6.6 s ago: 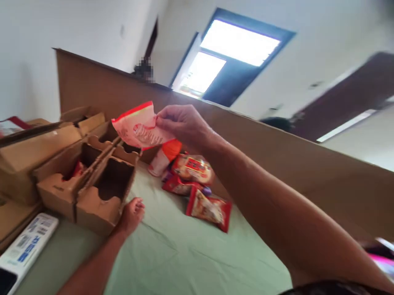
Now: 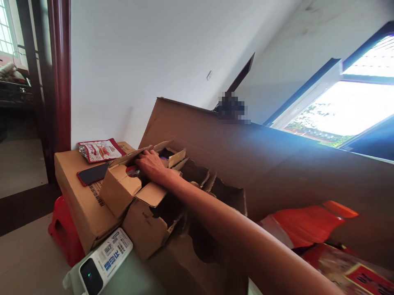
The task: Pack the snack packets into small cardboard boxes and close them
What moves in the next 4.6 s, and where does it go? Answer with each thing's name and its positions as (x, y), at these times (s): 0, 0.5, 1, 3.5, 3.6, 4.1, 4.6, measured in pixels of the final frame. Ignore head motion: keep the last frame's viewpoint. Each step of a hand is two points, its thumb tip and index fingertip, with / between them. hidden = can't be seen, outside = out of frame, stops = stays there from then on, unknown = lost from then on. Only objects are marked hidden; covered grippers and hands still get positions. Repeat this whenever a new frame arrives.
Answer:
beige and orange nut pouch: (133, 171) (133, 163) (206, 122) hidden hidden hidden hidden
purple tissue pack: hidden hidden hidden hidden hidden (166, 160) (177, 141)
right hand: (138, 165)/(137, 166) (142, 156)/(139, 157) (249, 112)/(237, 116) unknown

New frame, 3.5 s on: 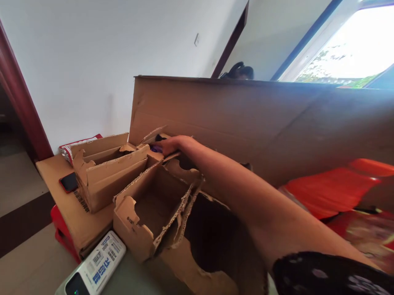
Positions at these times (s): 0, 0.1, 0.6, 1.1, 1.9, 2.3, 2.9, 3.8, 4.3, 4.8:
purple tissue pack: hidden hidden (154, 150) (158, 127) hidden outside outside outside stops
small cardboard box with long flaps: (215, 250) (215, 250) (215, 250) (215, 250) (215, 250) (215, 250) (216, 245) hidden outside hidden

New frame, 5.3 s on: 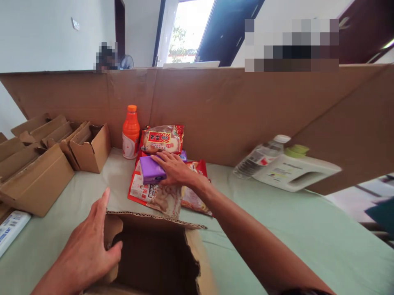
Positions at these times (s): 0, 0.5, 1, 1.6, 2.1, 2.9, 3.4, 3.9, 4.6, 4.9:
purple tissue pack: (153, 169) (154, 174) (150, 171) (154, 162) (129, 279) (135, 273) (134, 277) (137, 272) (146, 264) hidden
small cardboard box with long flaps: (154, 256) (148, 264) (152, 261) (154, 273) (154, 292) (157, 278) (158, 273) (164, 266) (157, 269) (156, 270)
left hand: (115, 239)/(107, 192) (103, 231)/(93, 194) (97, 228)/(99, 202) (97, 237)/(101, 210) (93, 250)/(98, 240) (89, 258)/(97, 235) (92, 256)/(100, 234) (89, 243)/(98, 228) (106, 286)/(108, 252) (109, 281)/(104, 238)
right hand: (159, 183)/(150, 159) (162, 186)/(154, 169) (158, 181)/(143, 163) (156, 165)/(158, 145) outside/(122, 227) (154, 292)/(126, 245) (150, 283)/(124, 248) (150, 293)/(127, 246) outside/(204, 275) (206, 294)/(192, 252)

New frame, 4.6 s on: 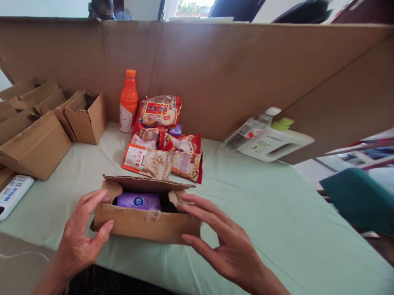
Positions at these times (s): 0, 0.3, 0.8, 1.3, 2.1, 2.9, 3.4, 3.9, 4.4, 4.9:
small cardboard box with long flaps: (147, 211) (146, 212) (141, 210) (126, 204) outside (293, 163) stops
small cardboard box with torn edges: (87, 117) (87, 117) (87, 117) (87, 117) (87, 117) (87, 117) (87, 117) (89, 123) (85, 194) (128, 197)
left hand: (107, 218)/(108, 193) (109, 215)/(104, 184) (107, 210)/(117, 197) (106, 206)/(115, 196) (150, 203)/(152, 198) (148, 215)/(155, 209) (96, 146)/(98, 135) (82, 127)/(85, 126) (11, 209)/(20, 183) unknown
right hand: (187, 227)/(182, 203) (182, 216)/(175, 191) (159, 253)/(142, 199) (159, 243)/(136, 207) (354, 176)/(370, 170) unknown

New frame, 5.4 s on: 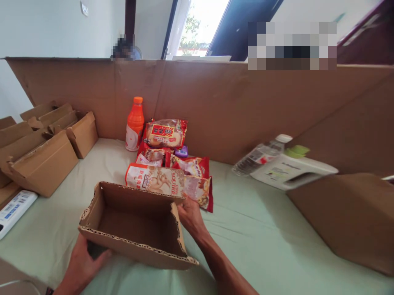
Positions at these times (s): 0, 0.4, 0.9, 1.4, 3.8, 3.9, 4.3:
beige and orange nut pouch: (185, 204) (222, 228) (224, 241) outside hidden (259, 214) (156, 187)
small cardboard box with torn edges: (135, 225) (132, 218) (148, 213) (148, 213) (148, 213) (148, 217) (149, 216)
left hand: (106, 245)/(95, 227) (110, 239)/(96, 224) (108, 262)/(107, 251) outside/(212, 280) (116, 247)/(122, 237) (106, 224)/(104, 209) (114, 208)/(98, 182)

